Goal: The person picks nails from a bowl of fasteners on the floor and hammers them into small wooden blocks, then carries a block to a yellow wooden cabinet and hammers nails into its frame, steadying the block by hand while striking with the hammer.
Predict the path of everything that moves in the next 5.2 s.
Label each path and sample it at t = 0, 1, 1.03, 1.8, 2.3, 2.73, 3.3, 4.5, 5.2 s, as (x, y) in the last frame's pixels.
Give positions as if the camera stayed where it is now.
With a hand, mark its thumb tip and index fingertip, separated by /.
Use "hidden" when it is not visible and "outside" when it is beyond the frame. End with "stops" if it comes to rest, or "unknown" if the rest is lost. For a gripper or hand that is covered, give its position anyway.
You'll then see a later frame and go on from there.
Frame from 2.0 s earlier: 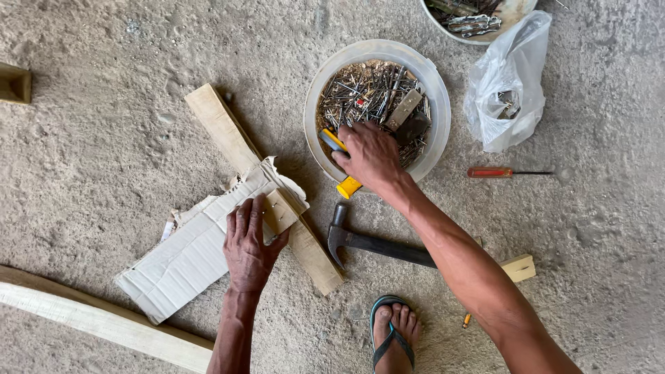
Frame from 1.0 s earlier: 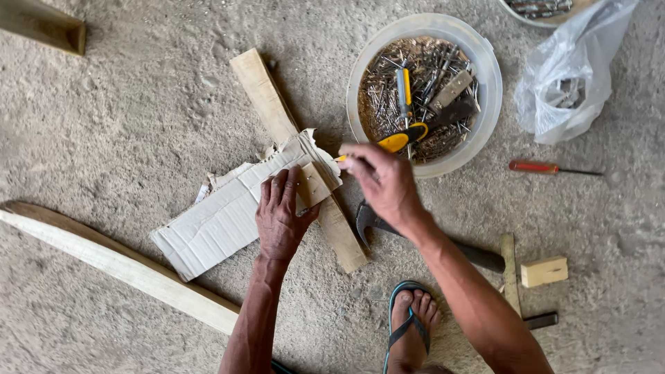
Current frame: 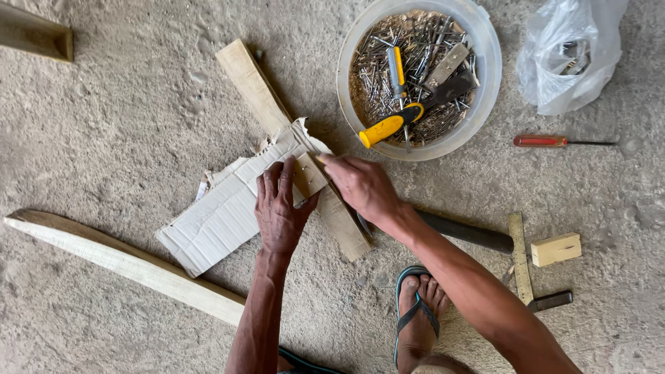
yellow-handled chisel: (412, 112) (412, 112) (412, 112) (412, 112) (412, 112) (412, 112) (412, 112) (424, 113) (223, 179)
black claw hammer: (434, 224) (434, 224) (434, 224) (434, 224) (434, 224) (434, 224) (434, 224) (415, 215) (421, 220)
small wooden block with nails: (309, 175) (315, 168) (314, 169) (315, 161) (312, 170) (313, 171) (310, 172) (456, 183) (456, 183)
short orange pencil stub: hidden hidden hidden hidden (306, 148) hidden hidden (374, 84) (374, 84)
left hand: (318, 197)/(289, 156) (325, 193)/(296, 151) (325, 192)/(296, 151) (332, 178)/(333, 180) (300, 149)/(306, 147) (267, 160)/(272, 175) (306, 229)/(310, 233) (395, 133)/(387, 108) (246, 178)/(240, 173)
right hand: (337, 169)/(328, 158) (320, 183)/(321, 151) (320, 183)/(322, 151) (330, 178)/(327, 146) (322, 185)/(324, 151) (324, 185)/(325, 151) (317, 184)/(320, 148) (411, 226)/(424, 203) (420, 229)/(428, 206)

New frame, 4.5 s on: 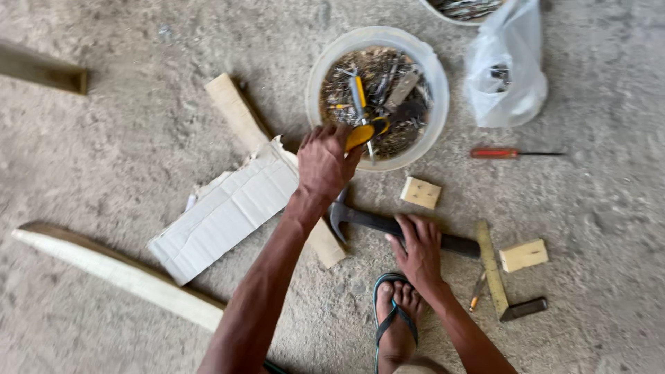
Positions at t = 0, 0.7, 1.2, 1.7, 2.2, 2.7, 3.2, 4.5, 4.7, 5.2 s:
yellow-handled chisel: (374, 127) (210, 182) (257, 153) (255, 148) (276, 150) (273, 152) (237, 153) (263, 151) (273, 144) (226, 162)
black claw hammer: (389, 225) (394, 230) (360, 262) (363, 264) (352, 215) (331, 178) (329, 205) (257, 189) (348, 191) (330, 212)
left hand: (361, 148)/(352, 127) (229, 191)/(225, 187) (275, 164)/(271, 153) (277, 164)/(275, 159) (285, 163)/(282, 162) (280, 160)/(279, 152) (265, 163)/(264, 155) (275, 167)/(273, 161) (278, 162)/(276, 161) (260, 171)/(255, 160)
right hand: (388, 237)/(399, 215) (397, 240)/(402, 218) (363, 275)/(373, 265) (365, 276)/(373, 266) (366, 231)/(370, 216) (350, 196)/(364, 179) (340, 214)/(352, 208) (296, 192)/(322, 163) (359, 193)/(372, 183) (339, 221)/(352, 211)

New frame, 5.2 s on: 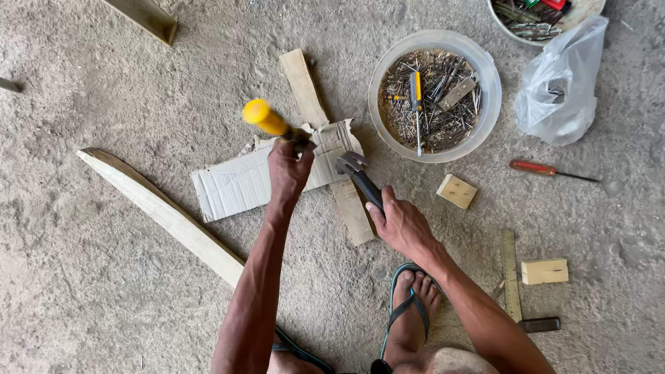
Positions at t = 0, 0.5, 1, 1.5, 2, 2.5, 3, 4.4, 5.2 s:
yellow-handled chisel: (282, 129) (277, 140) (278, 151) (270, 160) (271, 173) (286, 161) (282, 164) (292, 162) (299, 176)
black claw hammer: (370, 191) (378, 197) (377, 200) (373, 193) (353, 160) (362, 160) (385, 159) (387, 227) (368, 167)
torn white cardboard sheet: (262, 175) (262, 175) (262, 175) (262, 175) (269, 162) (276, 173) (293, 159) stops
left hand: (309, 144)/(307, 133) (302, 159)/(303, 155) (303, 153)/(299, 151) (306, 165)/(297, 153) (307, 173)/(297, 160) (320, 161)/(312, 148) (319, 165)/(310, 152) (324, 167)/(318, 154) (330, 178)/(327, 168)
right hand: (372, 205)/(384, 200) (378, 209)/(389, 205) (376, 212)/(387, 207) (373, 207)/(386, 203) (360, 181)/(357, 165) (372, 176)/(366, 156) (375, 175)/(385, 162) (364, 192)/(365, 202) (367, 186)/(373, 173)

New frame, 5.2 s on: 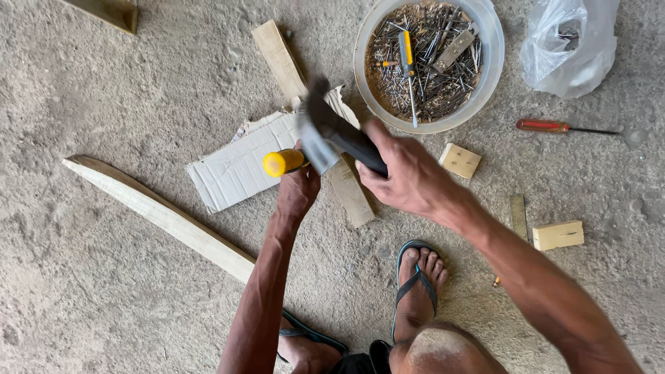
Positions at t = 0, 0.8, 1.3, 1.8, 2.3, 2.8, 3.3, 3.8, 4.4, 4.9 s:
yellow-handled chisel: (291, 161) (271, 145) (306, 155) (291, 168) (294, 152) (279, 152) (265, 123) (284, 132) (272, 125) (290, 110)
black claw hammer: (359, 146) (383, 167) (346, 182) (401, 181) (398, 167) (381, 189) (403, 205) (411, 204) (369, 142) (353, 134)
left hand: (324, 160)/(320, 150) (313, 149)/(308, 141) (325, 164)/(320, 152) (321, 163)/(312, 151) (312, 158)/(309, 149) (314, 145)/(304, 134) (302, 131)/(299, 119) (313, 142)/(307, 124) (308, 136)/(312, 126) (319, 131)/(314, 130)
right hand: (360, 168)/(364, 153) (364, 174)/(373, 164) (365, 173)/(366, 163) (386, 180)/(395, 172) (384, 171)/(395, 147) (371, 196)/(381, 182) (388, 209)/(397, 198) (395, 206)/(404, 196) (373, 160)/(367, 123) (359, 117)/(363, 111)

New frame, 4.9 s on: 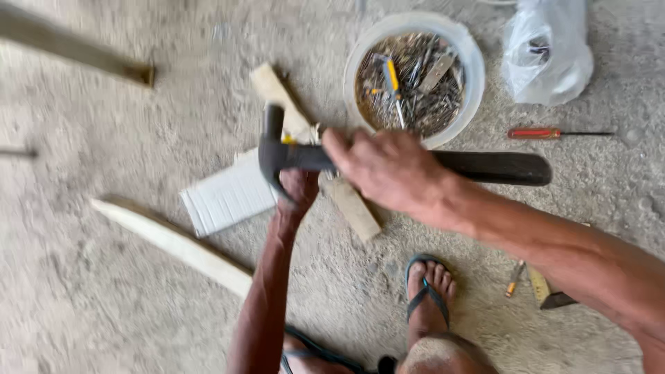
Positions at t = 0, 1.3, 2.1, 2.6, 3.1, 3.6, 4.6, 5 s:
yellow-handled chisel: (289, 140) hidden hidden (297, 161) (268, 205) (271, 269) stops
black claw hammer: (343, 159) (322, 179) (345, 230) (359, 198) (405, 224) (414, 230) stops
torn white cardboard sheet: (241, 188) (241, 188) (241, 188) (241, 188) (241, 188) (248, 188) (257, 163) (316, 25)
small white cardboard square: hidden hidden hidden hidden hidden hidden (288, 171) (273, 182)
left hand: (320, 156)/(315, 156) (317, 172)/(318, 165) (324, 177)/(320, 166) (325, 167)/(322, 154) (241, 229)/(250, 224) (302, 204)/(315, 205) (280, 183)/(279, 181) (267, 190)/(272, 186)
right hand: (350, 142)/(353, 136) (332, 155)/(343, 147) (366, 197)/(371, 173) (379, 177)/(378, 165) (391, 221)/(396, 201) (328, 166)/(330, 165) (332, 150)/(326, 143) (325, 127)/(330, 101)

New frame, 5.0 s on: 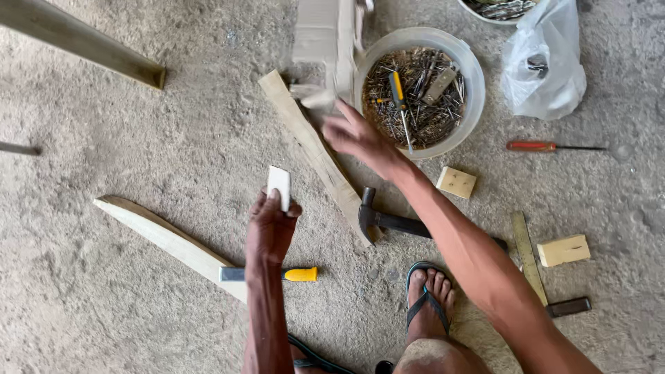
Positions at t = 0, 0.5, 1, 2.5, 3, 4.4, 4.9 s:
black claw hammer: (414, 228) (400, 222) (348, 182) (420, 222) (498, 264) stops
small wooden block with nails: (456, 182) (456, 182) (456, 182) (456, 182) (456, 182) (410, 191) (415, 179)
torn white cardboard sheet: (327, 36) (329, 52) stops
small white cardboard square: (279, 186) (342, 183) (343, 185) (337, 178) (386, 196) (391, 203) (398, 187)
left hand: (272, 193)/(277, 190) (334, 194)/(333, 197) (338, 193)/(336, 197) (334, 186)/(330, 182) (381, 205)/(379, 196) (391, 194)/(385, 184) (411, 209)/(391, 185)
right hand: (332, 133)/(336, 110) (395, 223)/(398, 206) (359, 191)/(368, 178) (416, 228)/(424, 211) (405, 196)/(402, 189) (428, 197)/(402, 185) (406, 208)/(404, 183)

